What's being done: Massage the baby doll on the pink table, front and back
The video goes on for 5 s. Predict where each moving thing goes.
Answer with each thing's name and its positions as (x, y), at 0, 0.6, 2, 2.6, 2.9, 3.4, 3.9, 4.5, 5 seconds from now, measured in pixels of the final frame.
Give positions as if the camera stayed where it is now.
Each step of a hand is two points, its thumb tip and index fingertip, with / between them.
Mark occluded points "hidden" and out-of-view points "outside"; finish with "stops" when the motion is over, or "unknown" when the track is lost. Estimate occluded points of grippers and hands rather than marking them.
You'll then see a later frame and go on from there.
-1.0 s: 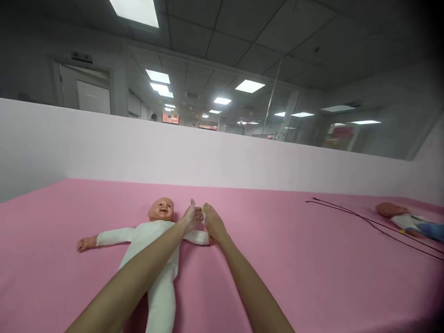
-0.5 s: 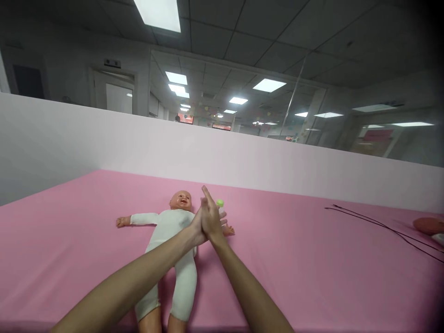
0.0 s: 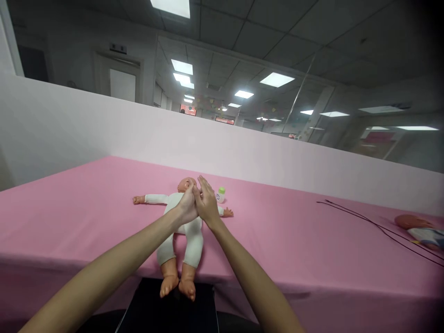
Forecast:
right hand: (193, 188)/(196, 177) (199, 206)/(201, 203) (221, 203)/(225, 211) (206, 223)/(200, 221) (207, 211)/(205, 207) (203, 195)/(204, 196) (205, 216)/(200, 210) (201, 200)/(203, 199) (203, 209)/(202, 203)

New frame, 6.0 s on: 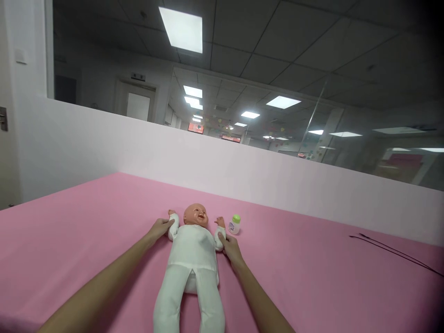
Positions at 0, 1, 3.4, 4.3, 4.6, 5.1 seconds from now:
left hand: (179, 219)/(173, 228) (149, 222)/(143, 216) (203, 224)/(209, 220) (196, 256)/(189, 239) (199, 239)/(190, 226) (200, 246)/(194, 233)
right hand: (218, 231)/(218, 240) (248, 243)/(250, 244) (200, 235)/(201, 219) (196, 258)/(197, 239) (197, 239)/(200, 227) (194, 248)/(194, 232)

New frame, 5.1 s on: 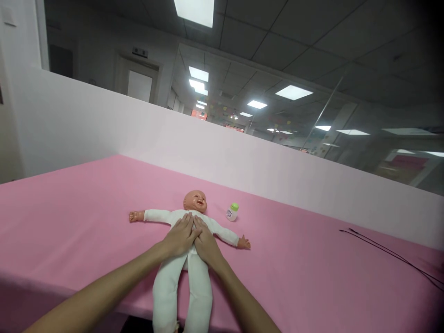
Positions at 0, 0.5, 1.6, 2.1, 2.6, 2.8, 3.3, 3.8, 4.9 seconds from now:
left hand: (199, 229)/(193, 216) (190, 241)/(186, 226) (183, 257)/(181, 238) unknown
right hand: (193, 230)/(193, 216) (195, 239)/(198, 225) (209, 227)/(207, 220) (238, 234)/(242, 238) (240, 236)/(240, 242) (241, 219)/(240, 226) (216, 214)/(215, 222) (237, 214)/(233, 222) (213, 215)/(214, 220)

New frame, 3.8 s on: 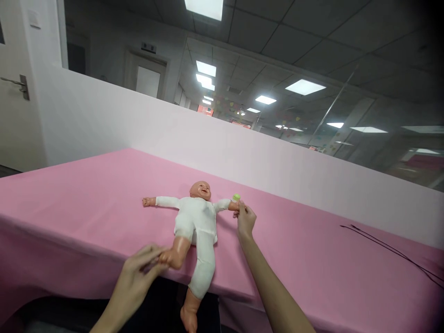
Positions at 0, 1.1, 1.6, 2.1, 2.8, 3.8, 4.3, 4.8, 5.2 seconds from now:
left hand: (170, 257)/(175, 249) (187, 221)/(188, 218) (162, 279)/(168, 267) (189, 209)/(189, 211) (152, 282)/(155, 268) unknown
right hand: (238, 200)/(234, 208) (217, 199)/(218, 205) (236, 199)/(240, 210) (202, 208)/(206, 213) (233, 201)/(234, 208) (236, 203)/(237, 212) (216, 208)/(216, 215) (240, 216)/(243, 223) (238, 214)/(240, 218)

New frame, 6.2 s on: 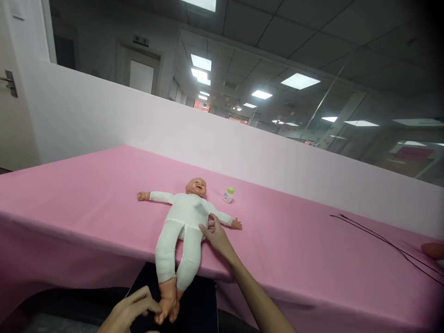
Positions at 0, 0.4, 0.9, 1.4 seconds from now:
left hand: (159, 326)/(161, 316) (157, 212)/(155, 205) (150, 202)/(146, 197) unknown
right hand: (200, 225)/(209, 212) (194, 279)/(190, 290) (173, 321)/(193, 281) (205, 296)/(204, 275)

